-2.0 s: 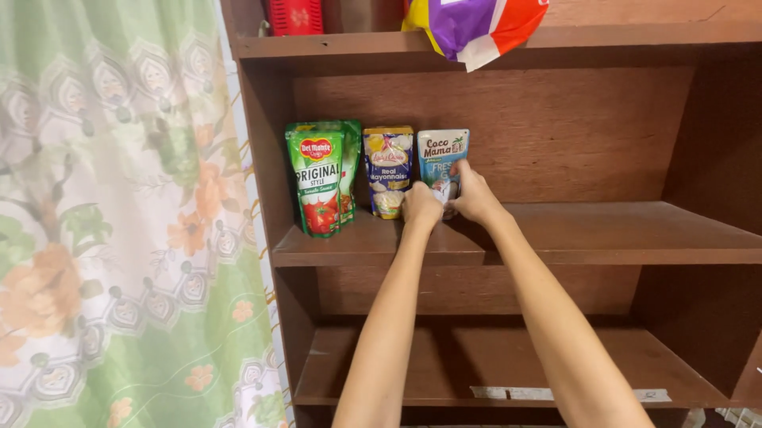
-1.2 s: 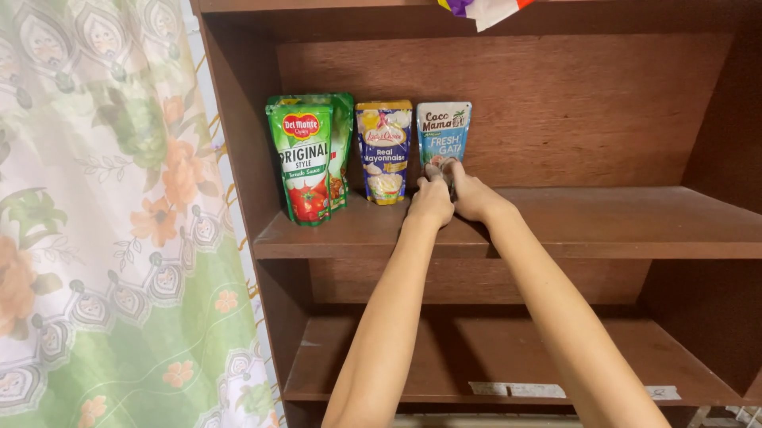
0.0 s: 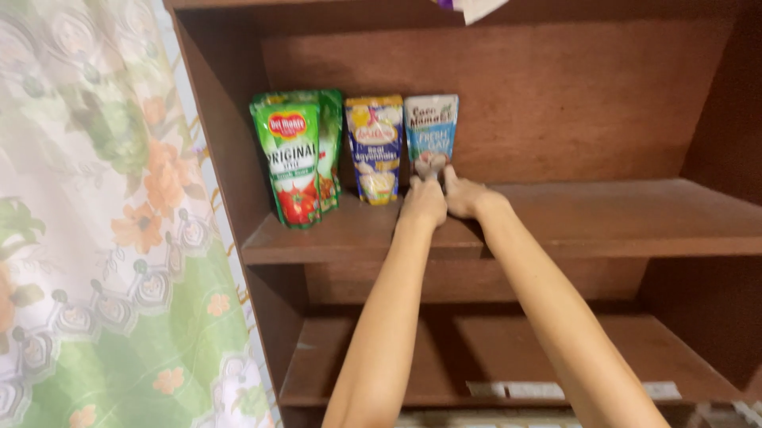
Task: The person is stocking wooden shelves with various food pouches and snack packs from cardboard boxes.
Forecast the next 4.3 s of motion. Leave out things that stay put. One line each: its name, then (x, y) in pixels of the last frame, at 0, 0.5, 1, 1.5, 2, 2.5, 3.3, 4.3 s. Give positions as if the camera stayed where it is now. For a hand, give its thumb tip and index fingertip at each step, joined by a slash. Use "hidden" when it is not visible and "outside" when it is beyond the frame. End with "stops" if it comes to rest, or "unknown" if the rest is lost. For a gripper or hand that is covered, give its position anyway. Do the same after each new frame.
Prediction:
left hand: (439, 187)/(425, 155) (438, 189)/(436, 145) (450, 183)/(446, 142) outside outside outside outside outside
right hand: (429, 200)/(448, 168) (431, 185)/(445, 163) (454, 193)/(455, 173) outside outside outside outside outside

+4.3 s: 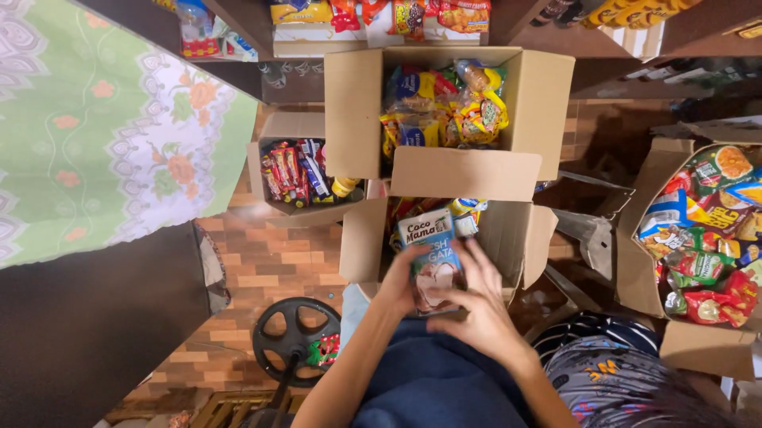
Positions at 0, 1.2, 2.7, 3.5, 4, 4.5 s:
Coco Mama coconut cream pouch: (432, 260) (422, 287) (202, 271) (132, 318) outside outside
left hand: (428, 253)/(454, 246) (434, 252)/(441, 246) (240, 204)/(258, 217) (154, 318)/(184, 300) (127, 277)/(163, 264) (120, 265)/(107, 166)
right hand: (439, 314)/(436, 282) (421, 317)/(411, 302) (271, 288)/(271, 269) (288, 269)/(298, 257) (225, 287)/(199, 279) (239, 226)/(245, 186)

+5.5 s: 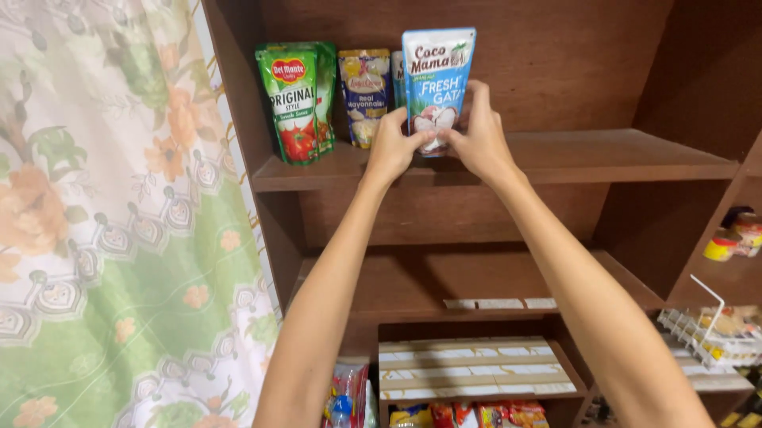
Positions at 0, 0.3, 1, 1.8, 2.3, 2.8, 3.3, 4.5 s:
Coco Mama coconut cream pouch: (436, 92) (426, 115) (423, 105) (422, 118) (416, 84) hidden hidden hidden
left hand: (435, 134)/(427, 120) (424, 146)/(414, 137) (419, 147)/(404, 140) (425, 169)/(415, 157) (461, 170)/(460, 164) outside/(602, 418) outside outside
right hand: (438, 130)/(462, 85) (431, 145)/(449, 111) (430, 148)/(440, 144) (432, 166)/(433, 153) (466, 177)/(467, 174) outside/(612, 427) outside outside

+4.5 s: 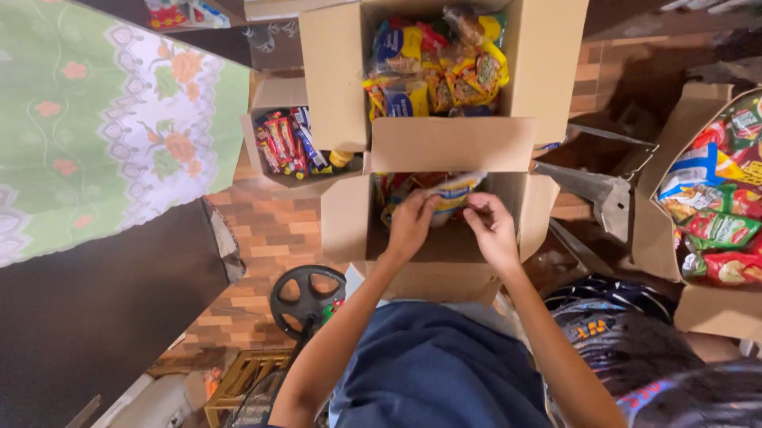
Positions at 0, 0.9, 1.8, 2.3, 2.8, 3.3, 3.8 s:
Best Foods mayonnaise pouch: (450, 197) (392, 278) (278, 388) (307, 384) (311, 412) outside hidden
left hand: (433, 197)/(432, 193) (397, 262)/(410, 257) (288, 330)/(317, 309) (305, 303)/(328, 295) (308, 357)/(329, 356) outside outside
right hand: (465, 213)/(466, 201) (399, 321)/(398, 306) outside/(332, 368) (324, 409)/(329, 358) (340, 399)/(337, 351) (359, 385)/(356, 350) (380, 344)/(370, 340)

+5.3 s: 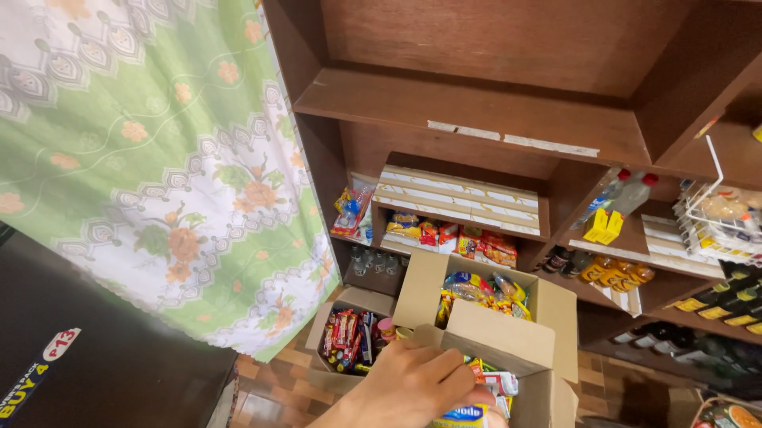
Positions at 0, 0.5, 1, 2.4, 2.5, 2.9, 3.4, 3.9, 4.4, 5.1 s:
Best Foods mayonnaise pouch: (462, 416) (439, 347) (293, 210) outside outside outside outside outside outside outside
left hand: (485, 399)/(444, 388) (450, 365)/(412, 354) (382, 235)/(349, 218) (388, 22)/outside outside outside (416, 14)/outside (408, 9)/outside (403, 9)/outside outside

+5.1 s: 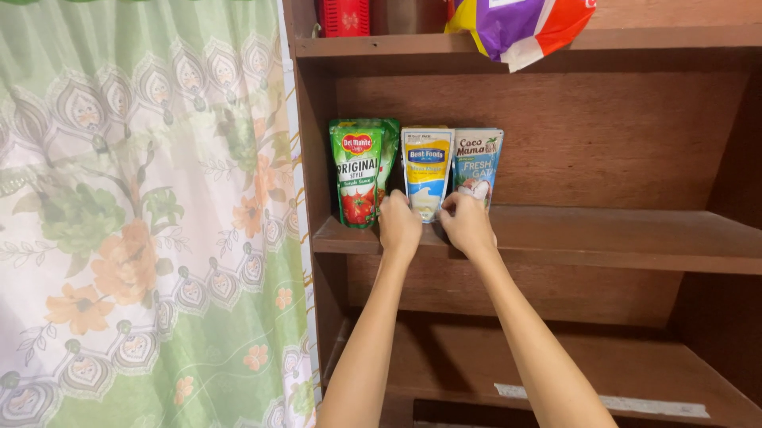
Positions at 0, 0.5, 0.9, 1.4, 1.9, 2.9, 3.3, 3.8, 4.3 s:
Best Foods mayonnaise pouch: (426, 174) (424, 147) hidden hidden hidden hidden hidden hidden hidden
left hand: (413, 207)/(407, 200) (475, 232)/(473, 229) (570, 422)/(565, 414) outside outside outside outside outside outside
right hand: (440, 212)/(445, 207) (479, 242)/(483, 234) (574, 427)/(582, 422) outside outside outside outside outside outside

